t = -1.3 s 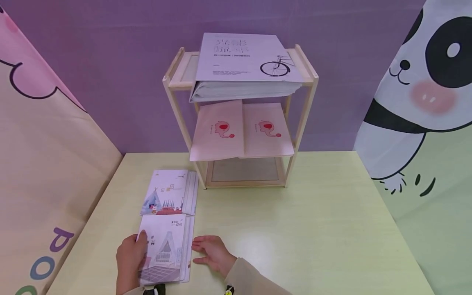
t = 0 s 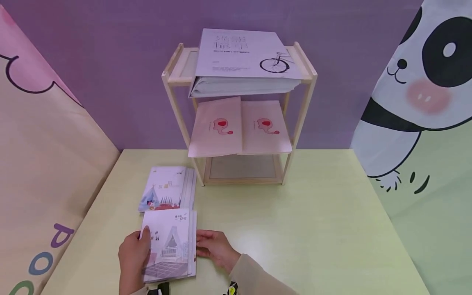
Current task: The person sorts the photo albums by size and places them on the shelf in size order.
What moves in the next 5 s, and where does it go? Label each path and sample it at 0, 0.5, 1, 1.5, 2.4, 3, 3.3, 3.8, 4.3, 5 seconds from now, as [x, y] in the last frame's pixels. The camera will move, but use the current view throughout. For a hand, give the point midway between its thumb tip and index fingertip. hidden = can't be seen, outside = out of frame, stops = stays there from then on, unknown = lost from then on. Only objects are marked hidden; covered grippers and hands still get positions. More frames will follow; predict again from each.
small white photo album with gray canopy cover: [168, 244] [175, 242] [185, 232] [201, 225] [222, 208] [230, 197] [233, 192] [234, 185] [233, 178] [230, 172]
left hand: [141, 228] [147, 226] [158, 220] [174, 213] [196, 199] [204, 188] [207, 185] [209, 177] [209, 171] [213, 162]
right hand: [189, 237] [195, 235] [205, 228] [220, 223] [239, 209] [244, 201] [246, 197] [248, 189] [245, 182] [238, 172]

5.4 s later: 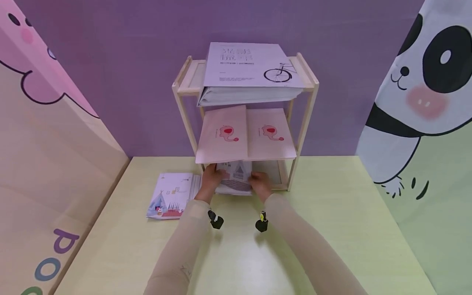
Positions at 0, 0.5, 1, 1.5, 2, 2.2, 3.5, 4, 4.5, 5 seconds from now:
left hand: [219, 165] [221, 165] [219, 165] [215, 164] [215, 165] [216, 166] [219, 176] [213, 184] [193, 190] [181, 192]
right hand: [241, 176] [240, 173] [240, 170] [236, 169] [236, 168] [237, 168] [238, 176] [237, 180] [242, 186] [237, 190]

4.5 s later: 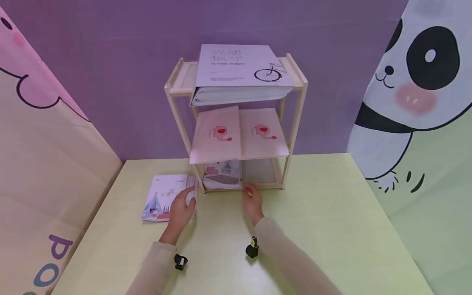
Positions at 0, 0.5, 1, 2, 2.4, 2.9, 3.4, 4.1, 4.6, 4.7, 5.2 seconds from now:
left hand: [188, 191] [176, 194] [167, 194] [150, 196] [147, 199] [146, 199] [146, 199] [147, 199] [147, 201] [147, 202] [149, 207]
right hand: [237, 186] [232, 190] [217, 196] [202, 201] [200, 204] [199, 205] [193, 205] [192, 204] [193, 209] stops

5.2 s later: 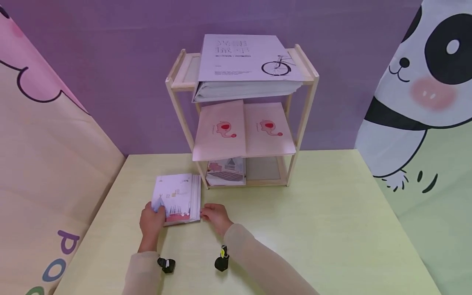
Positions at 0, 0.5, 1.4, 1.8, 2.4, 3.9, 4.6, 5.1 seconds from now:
small white photo album with blue teepee cover: [175, 198] [178, 204] [180, 216] [181, 220] [191, 218] [225, 206] [233, 202] [238, 196]
left hand: [152, 204] [155, 209] [154, 222] [154, 226] [165, 225] [199, 212] [206, 207] [210, 201]
right hand: [197, 207] [195, 214] [198, 227] [200, 234] [213, 230] [246, 219] [254, 214] [258, 210]

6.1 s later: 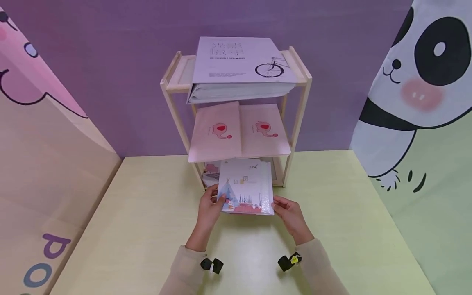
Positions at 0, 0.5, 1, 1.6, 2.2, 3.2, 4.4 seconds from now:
small white photo album with blue teepee cover: [244, 186] [245, 181] [247, 176] [248, 171] [252, 169] [255, 168] [257, 168]
left hand: [217, 189] [218, 185] [222, 177] [222, 170] [227, 165] [232, 164] [235, 164]
right hand: [264, 200] [265, 193] [266, 185] [266, 175] [262, 174] stops

